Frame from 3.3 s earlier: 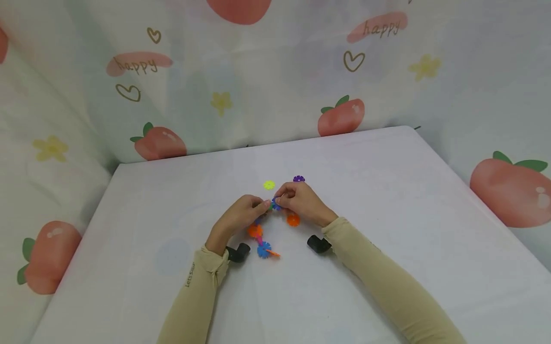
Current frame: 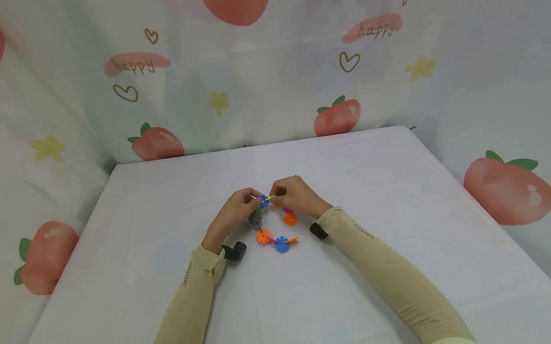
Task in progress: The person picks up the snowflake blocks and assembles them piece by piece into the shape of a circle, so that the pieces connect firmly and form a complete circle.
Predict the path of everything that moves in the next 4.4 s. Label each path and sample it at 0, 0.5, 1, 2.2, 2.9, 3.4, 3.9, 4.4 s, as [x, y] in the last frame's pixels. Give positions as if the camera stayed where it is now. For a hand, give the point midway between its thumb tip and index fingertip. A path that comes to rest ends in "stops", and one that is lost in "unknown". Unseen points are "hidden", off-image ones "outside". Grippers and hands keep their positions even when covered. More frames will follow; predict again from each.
multicolored snowflake block chain: [261, 230] [263, 230] [262, 232] [258, 232] [258, 234] [257, 239] stops
yellow snowflake block: [271, 198] [270, 199] [268, 202] [266, 205] [265, 206] [261, 211] stops
orange snowflake block: [278, 202] [278, 202] [279, 202] [275, 198] [272, 201] [268, 204] stops
right hand: [282, 201] [286, 195] [290, 196] [286, 194] [283, 197] [286, 195] [298, 206] [298, 206]

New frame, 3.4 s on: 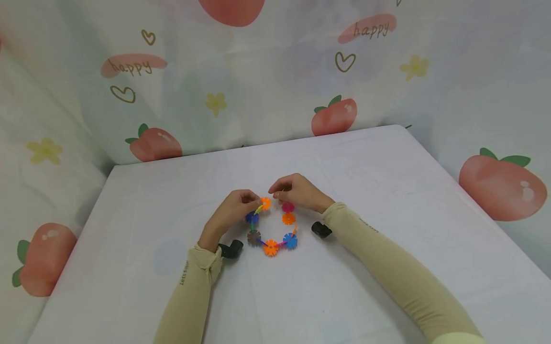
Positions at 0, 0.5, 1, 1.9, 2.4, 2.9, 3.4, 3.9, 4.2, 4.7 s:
yellow snowflake block: [258, 210] [257, 211] [256, 213] [257, 214] [257, 215] [255, 217] [254, 219] stops
orange snowflake block: [265, 204] [263, 204] [262, 207] [264, 208] [263, 209] [261, 210] [259, 212] stops
pink snowflake block: [288, 206] [287, 207] [286, 206] [271, 206] [270, 205] [269, 205] [266, 207] stops
orange snowflake block: [288, 218] [288, 218] [288, 218] [288, 218] [288, 218] [288, 218] [288, 219] [289, 210] [284, 205] [276, 206]
right hand: [283, 194] [295, 205] [296, 205] [285, 206] [281, 207] [285, 207] [299, 218] [300, 207] [294, 202] [286, 203]

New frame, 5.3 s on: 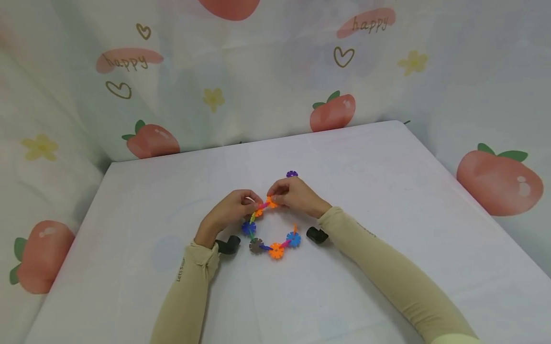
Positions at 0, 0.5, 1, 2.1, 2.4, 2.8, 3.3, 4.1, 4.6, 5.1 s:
multicolored snowflake block chain: [257, 246] [265, 250] [265, 251] [265, 253] [266, 253] [266, 253] [266, 253] [269, 255] stops
yellow snowflake block: [252, 219] [253, 226] [251, 227] [249, 230] [249, 230] [249, 230] [250, 231] [251, 234] stops
orange snowflake block: [258, 212] [254, 217] [251, 219] [249, 220] [249, 220] [249, 220] [250, 222] [250, 224] stops
pink snowflake block: [263, 205] [260, 209] [257, 211] [256, 212] [256, 212] [256, 212] [256, 213] [256, 215] stops
orange snowflake block: [271, 203] [266, 202] [264, 205] [263, 207] [263, 206] [263, 206] [262, 207] [262, 208] [260, 209] [258, 211]
green snowflake block: [284, 185] [284, 185] [284, 185] [289, 187] [288, 190] [279, 198] [271, 205] [268, 206] stops
right hand: [280, 199] [277, 194] [290, 182] [299, 186] [299, 191] [291, 201] [285, 206] [283, 209] [283, 190] [299, 173]

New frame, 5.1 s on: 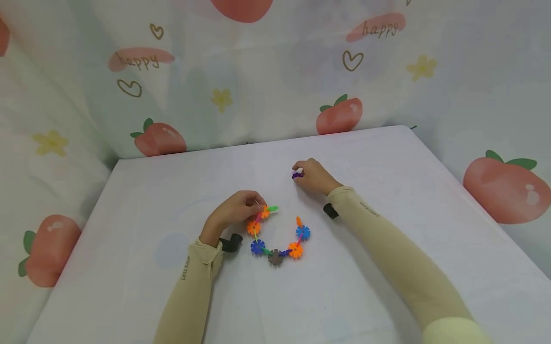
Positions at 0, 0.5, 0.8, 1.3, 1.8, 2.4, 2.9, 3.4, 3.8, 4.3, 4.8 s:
multicolored snowflake block chain: [275, 257] [276, 258] [275, 257] [276, 257] [276, 257] [276, 256] [276, 256] [276, 255] [292, 245] [297, 241] [297, 242]
yellow snowflake block: [256, 237] [256, 238] [255, 238] [256, 237] [257, 237] [256, 236] [257, 236] [257, 234] [267, 236] stops
purple snowflake block: [297, 175] [299, 179] [301, 182] [292, 198] [283, 204] [279, 205] [278, 200] [277, 200] [278, 204] stops
left hand: [274, 208] [274, 208] [274, 208] [274, 208] [274, 208] [273, 207] [271, 206] [270, 206] [274, 206] [283, 205] [289, 207]
right hand: [305, 174] [309, 177] [312, 181] [302, 194] [292, 201] [288, 202] [298, 197] [310, 228] [307, 210] [301, 205] [299, 208]

